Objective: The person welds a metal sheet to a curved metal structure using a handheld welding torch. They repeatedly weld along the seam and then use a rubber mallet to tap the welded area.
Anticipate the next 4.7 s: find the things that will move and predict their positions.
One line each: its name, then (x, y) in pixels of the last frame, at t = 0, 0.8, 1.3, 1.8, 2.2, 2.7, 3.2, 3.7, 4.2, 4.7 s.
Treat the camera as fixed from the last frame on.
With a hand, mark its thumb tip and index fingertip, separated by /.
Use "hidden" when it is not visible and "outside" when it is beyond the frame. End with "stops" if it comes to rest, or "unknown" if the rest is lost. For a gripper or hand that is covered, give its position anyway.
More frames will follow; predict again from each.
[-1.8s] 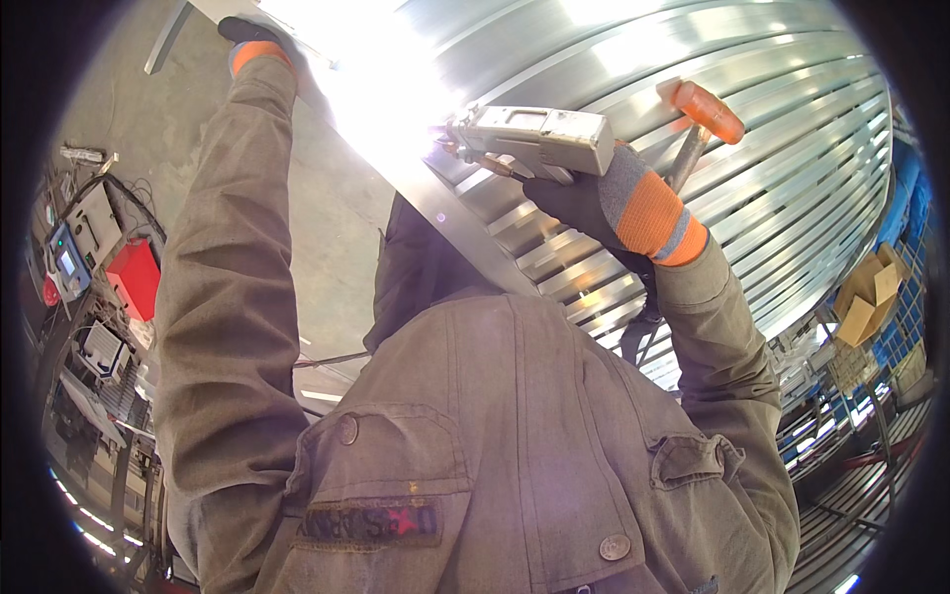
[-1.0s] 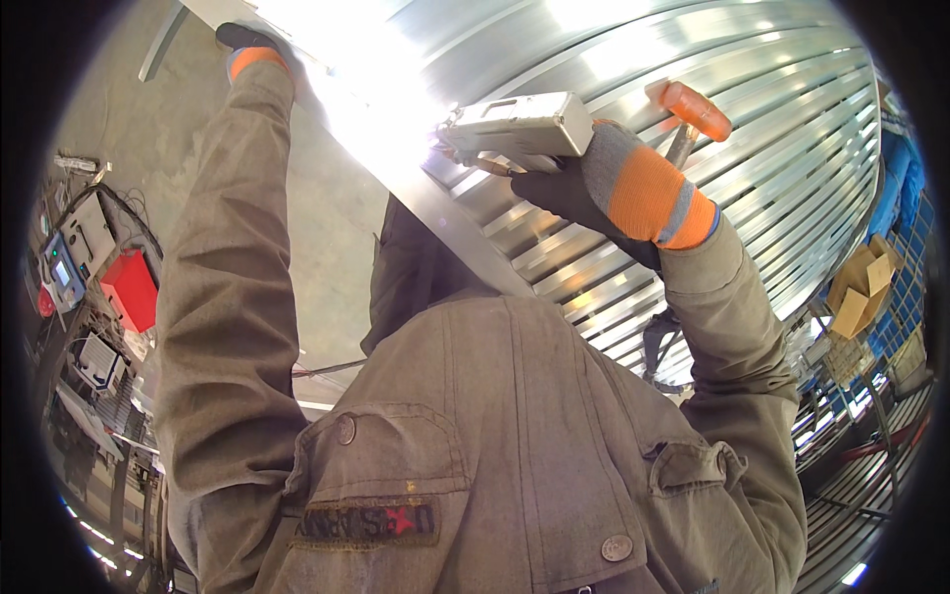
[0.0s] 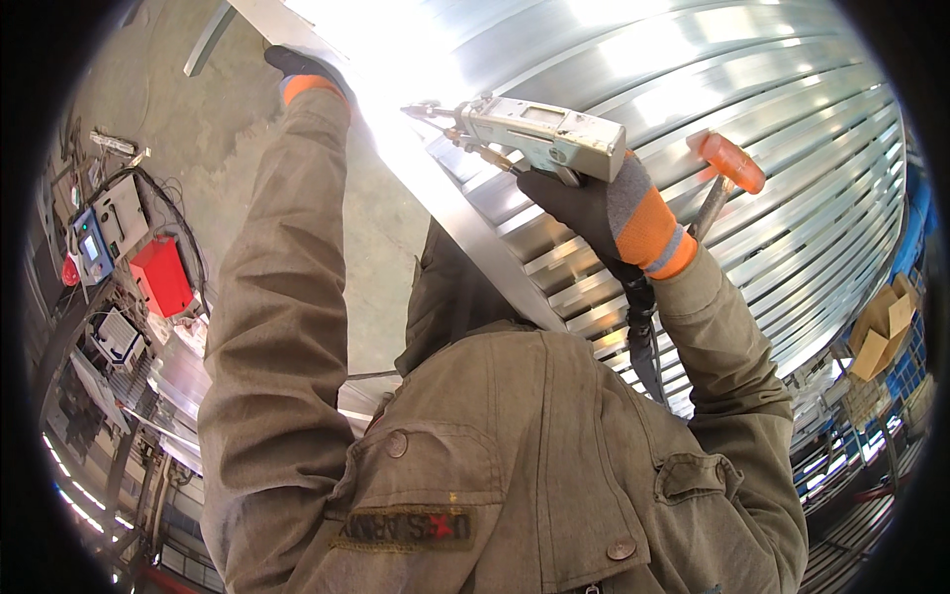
silver handheld welding torch: (543, 138) (529, 136) (531, 132) (538, 133) (542, 133) (538, 125) (522, 104) (505, 63) (492, 60) (487, 59)
left hand: (276, 45)/(311, 50) (280, 47)/(313, 52) (277, 44)/(313, 53) (276, 42)/(315, 55) (277, 39)/(319, 56) (273, 44)/(317, 54) (274, 47)/(317, 54) (275, 49)/(324, 62) (281, 49)/(336, 58) (281, 43)/(321, 54)
right hand: (525, 187)/(527, 147) (516, 178)/(518, 140) (517, 179)/(515, 137) (524, 179)/(524, 141) (534, 177)/(533, 140) (532, 172)/(534, 142) (511, 160)/(512, 129) (486, 108)/(486, 85) (475, 109)/(480, 88) (467, 103)/(471, 75)

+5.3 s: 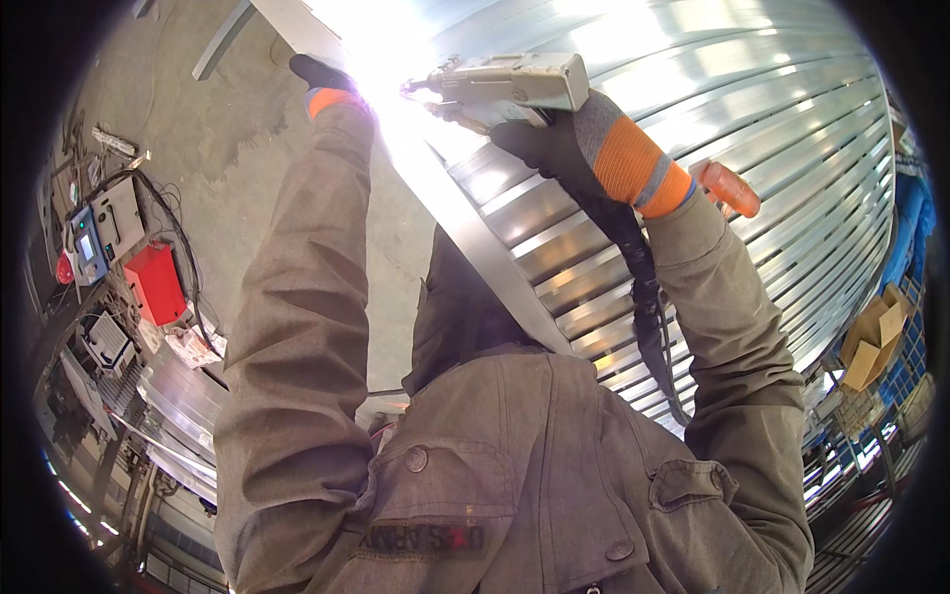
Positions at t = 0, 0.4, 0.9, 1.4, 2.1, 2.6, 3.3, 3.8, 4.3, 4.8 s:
silver handheld welding torch: (514, 88) (515, 86) (514, 83) (502, 71) (522, 75) (511, 92) (505, 93) (504, 94) hidden hidden
left hand: (298, 55)/(339, 68) (300, 57)/(335, 74) (297, 56)/(336, 65) (298, 57)/(342, 65) (303, 63)/(355, 72) (303, 66)/(355, 76) (340, 87)/(343, 81) (337, 93)/(342, 87) (326, 81)/(335, 84) (306, 73)/(334, 83)
right hand: (492, 139)/(490, 110) (495, 142)/(493, 111) (488, 137)/(488, 105) (478, 121)/(481, 88) (503, 117)/(512, 90) (481, 126)/(490, 101) (482, 129)/(484, 106) (478, 133)/(487, 110) unknown

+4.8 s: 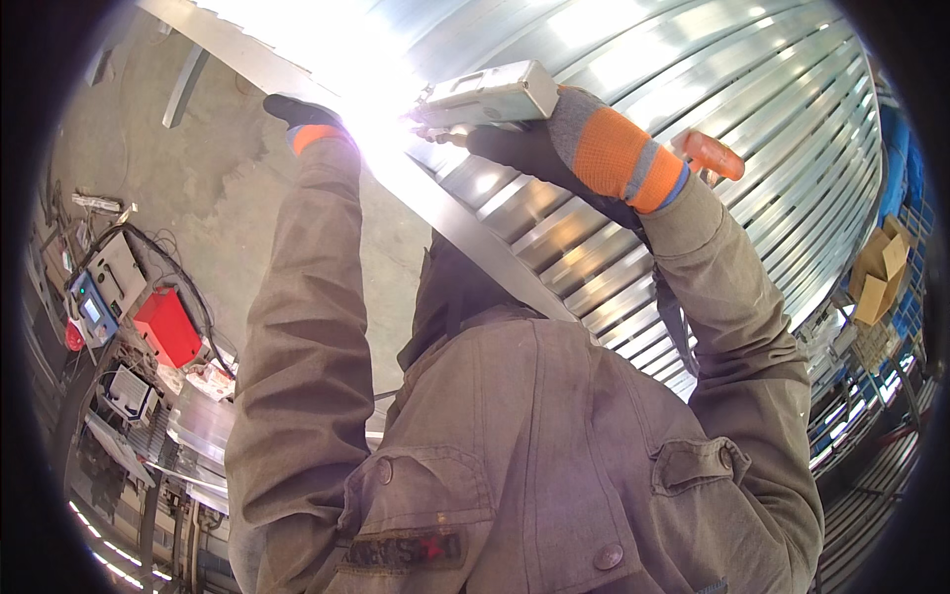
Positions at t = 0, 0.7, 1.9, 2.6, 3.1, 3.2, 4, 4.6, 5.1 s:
silver handheld welding torch: hidden hidden hidden hidden hidden hidden hidden (529, 98) (659, 307)
left hand: (277, 104)/(306, 107) (275, 98)/(317, 98) (272, 102)/(322, 98) (275, 95)/(317, 101) (280, 93)/(318, 93) (278, 93)/(316, 93) (274, 94)/(314, 93) (276, 95)/(309, 92) (277, 80)/(286, 92)

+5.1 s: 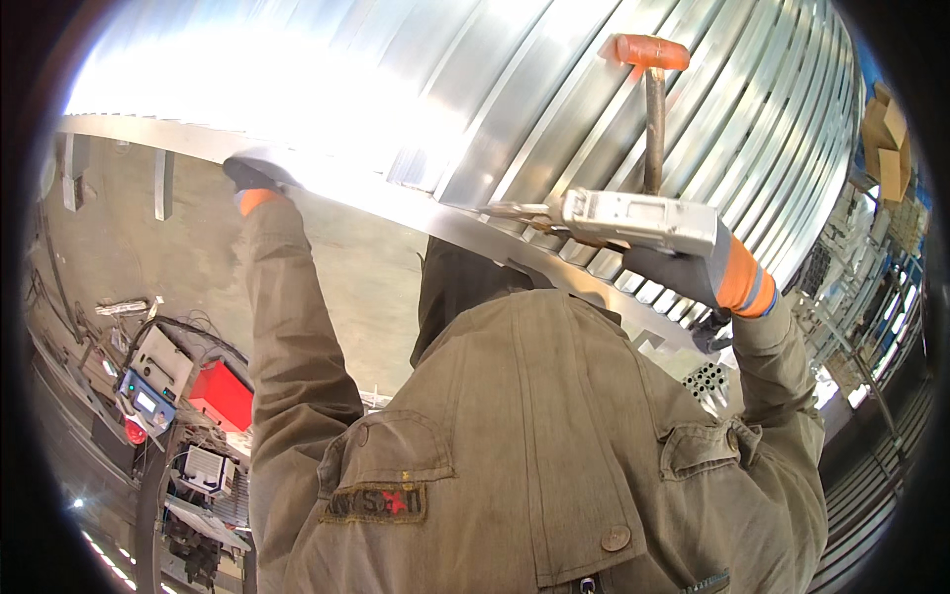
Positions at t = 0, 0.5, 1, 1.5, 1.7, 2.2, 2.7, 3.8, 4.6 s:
silver handheld welding torch: (631, 221) (618, 216) (579, 190) (561, 193) (561, 193) (554, 201) (552, 202) (559, 200) (563, 203)
left hand: (230, 149)/(246, 154) (470, 124)/(439, 139) (464, 133)/(436, 146) (468, 141)/(442, 142) (469, 144)/(439, 141) (468, 144)/(438, 141) (456, 135)/(429, 151) stops
right hand: (633, 259)/(609, 219) (620, 253)/(600, 218) (585, 227)/(565, 195) (573, 229)/(556, 202) (567, 228)/(553, 204) (567, 236)/(551, 211) (577, 239)/(552, 208) (570, 236)/(552, 212) (572, 239)/(560, 216)

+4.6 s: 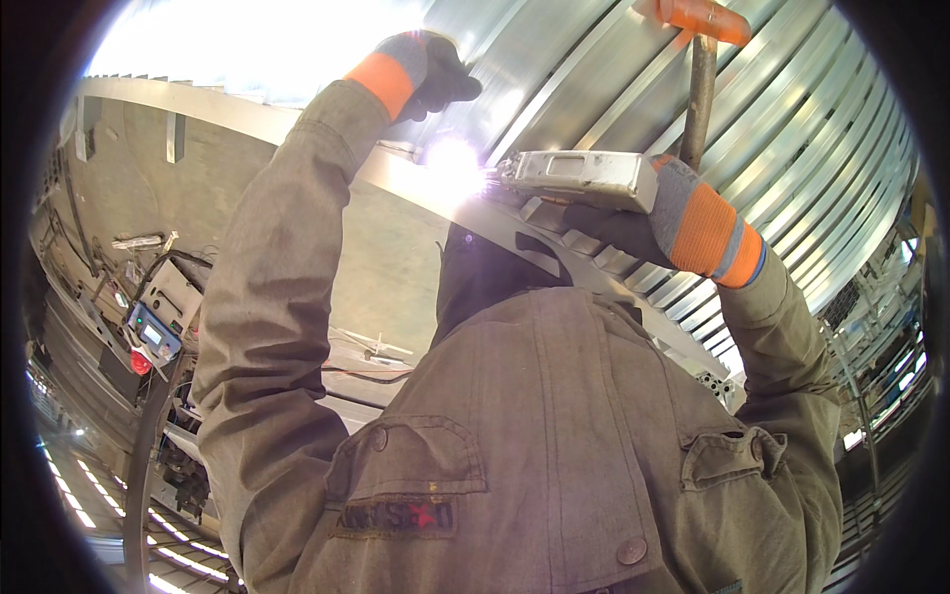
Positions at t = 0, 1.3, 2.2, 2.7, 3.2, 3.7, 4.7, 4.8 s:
silver handheld welding torch: (579, 177) (573, 167) (571, 168) (597, 169) (666, 231) (656, 223) (789, 120) (790, 123)
left hand: (471, 85)/(443, 99) (485, 83)/(452, 85) (491, 84)/(456, 88) (477, 73)/(451, 80) (532, 130)/(499, 114) (530, 123)/(500, 114) (534, 130)/(499, 121) (533, 131)/(496, 122)
right hand: (582, 223)/(574, 192) (569, 217)/(550, 176) (567, 219)/(545, 174) (591, 220)/(576, 175) (656, 278)/(645, 231) (648, 267)/(635, 227) (767, 141)/(795, 139) (770, 137)/(794, 134)

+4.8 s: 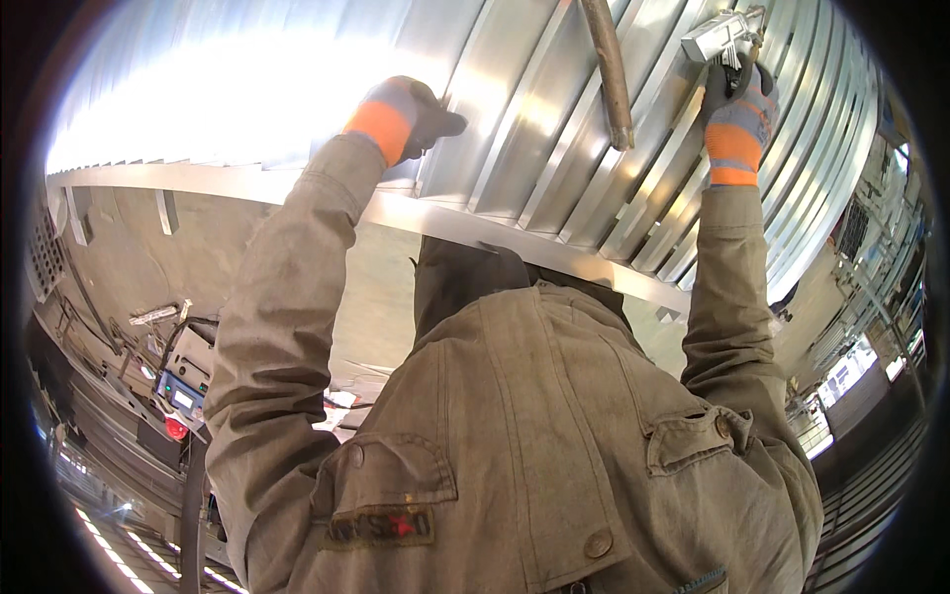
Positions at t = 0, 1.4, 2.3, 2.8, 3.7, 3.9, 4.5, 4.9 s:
silver handheld welding torch: (721, 39) hidden hidden hidden hidden hidden (732, 77) (728, 58)
orange rubber mallet: (606, 52) (564, 227) (553, 239) (555, 241) (770, 163) (813, 112) (800, 105) (800, 105)
left hand: (466, 127)/(433, 129) (476, 122)/(449, 135) (483, 134)/(454, 133) (479, 128)/(445, 127) (531, 143)/(497, 135) (525, 127)/(494, 127) (520, 121)/(490, 139) (522, 124)/(484, 135)
right hand: (705, 59)/(731, 49) (577, 279)/(572, 256) (560, 295)/(566, 264) (562, 294)/(565, 274) (756, 193)/(769, 189) (797, 130)/(805, 132) (709, 112)/(738, 94) (710, 87)/(743, 60)

